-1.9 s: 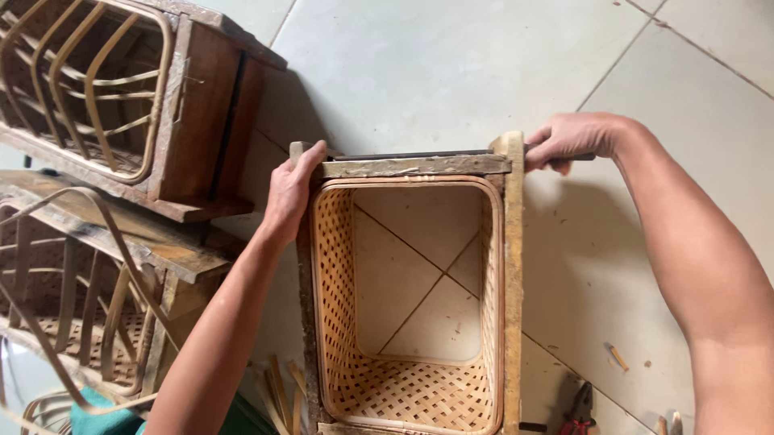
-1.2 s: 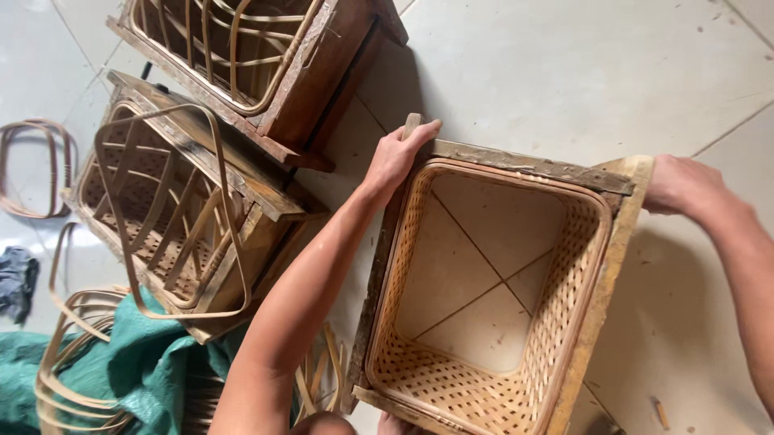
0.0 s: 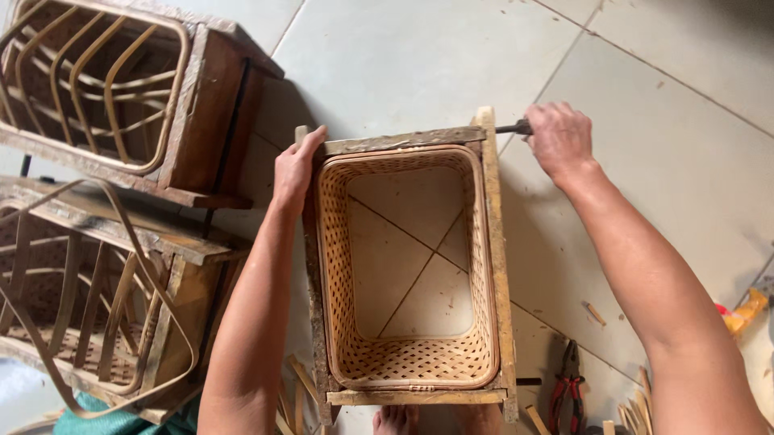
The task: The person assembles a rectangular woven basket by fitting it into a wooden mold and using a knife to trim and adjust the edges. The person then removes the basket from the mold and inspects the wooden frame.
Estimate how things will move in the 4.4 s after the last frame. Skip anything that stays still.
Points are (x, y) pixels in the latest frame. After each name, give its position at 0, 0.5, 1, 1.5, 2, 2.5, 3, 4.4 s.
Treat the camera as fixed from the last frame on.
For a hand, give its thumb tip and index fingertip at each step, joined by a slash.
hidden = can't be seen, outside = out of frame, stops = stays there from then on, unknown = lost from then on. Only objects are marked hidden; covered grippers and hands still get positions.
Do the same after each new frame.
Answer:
wooden mold with pale side plank: (409, 268) (401, 260) (403, 253) (408, 261) (413, 264) (417, 259) (447, 242) (423, 230)
rectangular woven basket: (408, 268) (403, 264) (402, 253) (406, 263) (411, 264) (417, 254) (442, 237) (422, 225)
small metal wrench: (527, 127) (486, 148) (491, 129) (495, 132) (509, 134) (524, 412) (568, 326) (537, 354)
left hand: (319, 131)/(324, 144) (323, 126)/(321, 137) (314, 128)/(318, 143) (319, 128)/(322, 133) (328, 128)/(318, 138) (359, 393)/(338, 356) (366, 380)/(341, 351) (364, 361)/(354, 344)
right hand: (529, 138)/(536, 131) (506, 132)/(484, 111) (501, 110)/(484, 107) (493, 124)/(481, 116) (521, 135)/(505, 113) (536, 405)/(549, 399) (554, 366)/(538, 345) (544, 347)/(545, 349)

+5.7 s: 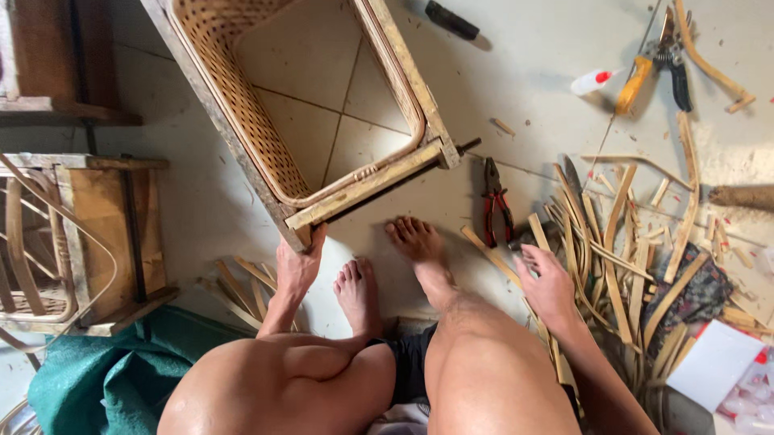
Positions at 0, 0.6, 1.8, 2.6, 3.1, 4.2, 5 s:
wooden mold with pale side plank: (308, 97) (324, 84) (329, 38) (324, 36) (320, 43) (306, 85) (319, 72)
rectangular woven basket: (302, 87) (320, 75) (326, 37) (323, 39) (319, 41) (302, 76) (311, 64)
ball-peen hammer: (538, 251) (563, 234) (312, 53) outside outside (508, 282) (460, 251)
long knife with wooden handle: (576, 193) (576, 193) (576, 193) (576, 193) (576, 193) (576, 193) (594, 179)
left hand: (323, 228)/(310, 218) (308, 220)/(273, 199) (312, 219)/(267, 196) (311, 228)/(260, 196) (311, 230)/(258, 199) (305, 225)/(283, 211) (303, 223)/(273, 203)
right hand: (521, 257)/(528, 244) (552, 237)/(557, 236) (360, 102)/(359, 100) outside outside (528, 330)/(537, 299) (598, 196)/(611, 194)

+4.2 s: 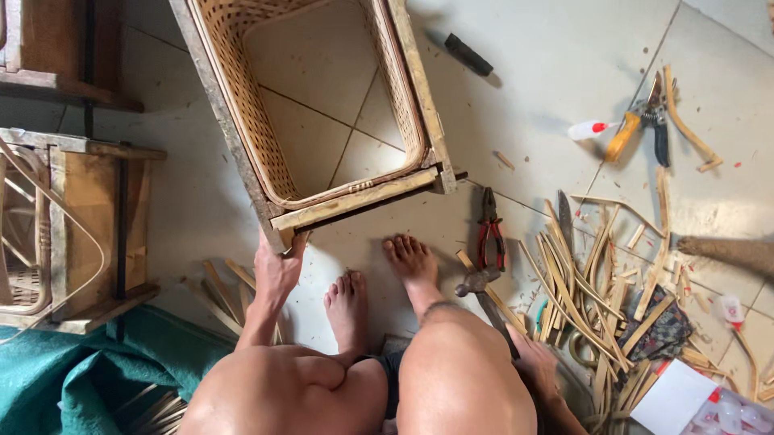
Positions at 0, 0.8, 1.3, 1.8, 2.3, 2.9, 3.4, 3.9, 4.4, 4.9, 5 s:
wooden mold with pale side plank: (317, 103) (324, 94) (327, 77) (316, 65) (319, 67) (315, 60) (309, 65) (292, 83) (305, 83) stops
rectangular woven basket: (314, 94) (318, 85) (323, 72) (313, 59) (317, 60) (312, 54) (309, 54) (291, 74) (303, 75) (302, 72) (298, 72)
ball-peen hammer: (490, 304) (440, 264) stops
long knife with wooden handle: (566, 227) (562, 217) (357, 219) (300, 199) (305, 174) (291, 167) (293, 195) (421, 158) (420, 143) (402, 105) (399, 105)
left hand: (302, 235)/(281, 219) (301, 232)/(273, 210) (309, 224)/(266, 200) (318, 222)/(270, 197) (323, 225)/(272, 196) (322, 226)/(272, 195) (323, 230)/(272, 198) (313, 226)/(286, 201) (307, 230)/(303, 198) stops
right hand: (501, 355)/(510, 325) (568, 233)/(579, 231) (432, 228)/(403, 201) (378, 197)/(356, 176) (346, 160)/(366, 161) (325, 150)/(351, 143) (377, 182)/(339, 166) (491, 158)/(475, 139) (499, 132)/(484, 125) (436, 101)/(446, 95) (441, 77)/(456, 76)

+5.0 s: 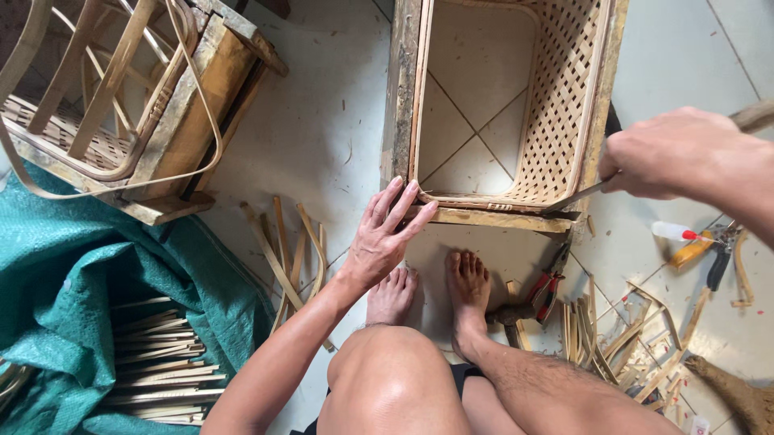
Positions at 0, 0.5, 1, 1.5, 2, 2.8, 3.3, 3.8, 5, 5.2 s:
wooden mold with pale side plank: (503, 106) (513, 104) (509, 99) (497, 86) (498, 63) (502, 66) (478, 57) (493, 67) (511, 80) (519, 90)
rectangular woven basket: (508, 99) (516, 96) (516, 93) (506, 80) (504, 57) (513, 69) (492, 61) (504, 68) (514, 78) (519, 90)
long knife with wooden handle: (590, 191) (508, 249) (491, 219) (488, 203) (480, 60) outside outside outside (674, 135) (704, 159)
left hand: (404, 227)/(435, 205) (416, 229)/(383, 185) (403, 242)/(387, 186) (409, 239)/(386, 180) (402, 216)/(397, 167) (415, 158)/(417, 96) (421, 158)/(406, 93) (411, 237)/(386, 175) (389, 216)/(373, 161) (378, 216)/(365, 164)
right hand: (629, 188)/(635, 192) (554, 295)/(526, 246) (528, 243)/(504, 218) (525, 224)/(506, 209) (543, 42)/(500, 32) outside outside outside (695, 113)/(698, 84) (693, 201)/(703, 176)

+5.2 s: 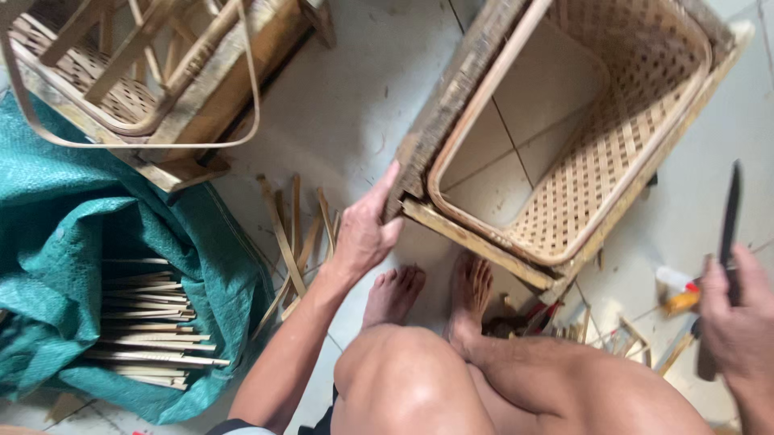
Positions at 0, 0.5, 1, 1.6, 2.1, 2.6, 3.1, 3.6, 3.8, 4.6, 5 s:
wooden mold with pale side plank: (568, 127) (554, 135) (527, 146) (535, 149) (534, 145) (526, 147) (517, 150) (519, 145) (524, 150) (541, 150) (557, 151)
rectangular woven basket: (568, 127) (555, 131) (532, 144) (539, 149) (540, 145) (530, 147) (518, 150) (520, 145) (524, 150) (540, 146) (556, 145)
long knife with wooden handle: (728, 236) (750, 238) (745, 9) outside outside outside (705, 190) (708, 62) (715, 65) (583, 293) (583, 293)
left hand: (394, 219)/(394, 164) (465, 242)/(475, 211) (479, 246)/(470, 238) (489, 249)/(476, 234) (489, 250)/(469, 238) (485, 244)/(463, 234) (470, 252)/(456, 234) (469, 253)/(456, 234) (471, 257)/(460, 235) (402, 141)/(384, 100) (431, 229)/(438, 190)
right hand: (707, 273)/(723, 252) (740, 268)/(739, 256) (726, 39)/(720, 35) outside outside/(677, 26) outside (685, 207)/(678, 205) (709, 92)/(700, 95) (705, 82)/(699, 88) (629, 241)/(638, 232) (581, 214)/(636, 179)

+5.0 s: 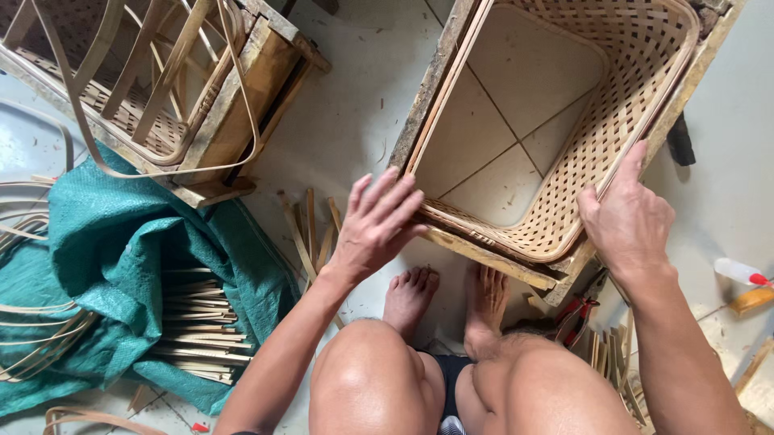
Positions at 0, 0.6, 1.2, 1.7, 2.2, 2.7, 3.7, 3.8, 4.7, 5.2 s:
wooden mold with pale side plank: (559, 127) (539, 125) (515, 127) (520, 137) (536, 109) (525, 111) outside outside (515, 114) (521, 119)
rectangular woven basket: (556, 121) (537, 115) (516, 124) (521, 134) (533, 109) (526, 109) (616, 114) (601, 112) (518, 106) (522, 110)
long knife with wooden handle: (606, 271) (606, 271) (606, 271) (606, 271) (606, 271) (606, 271) (606, 271) (606, 271) (606, 271) (652, 277)
left hand: (423, 225)/(417, 188) (441, 226)/(436, 215) (443, 97)/(432, 33) (437, 76)/(453, 9) (444, 70)/(442, 16) (457, 31)/(406, 5) outside outside (420, 247)/(421, 218) (421, 226)/(429, 203)
right hand: (590, 187)/(650, 140) (598, 184)/(637, 138) (597, 137)/(631, 127) (623, 116)/(662, 85) (638, 102)/(665, 75) (736, 69)/(704, 77) outside outside (593, 275)/(616, 259) (642, 280)/(646, 278)

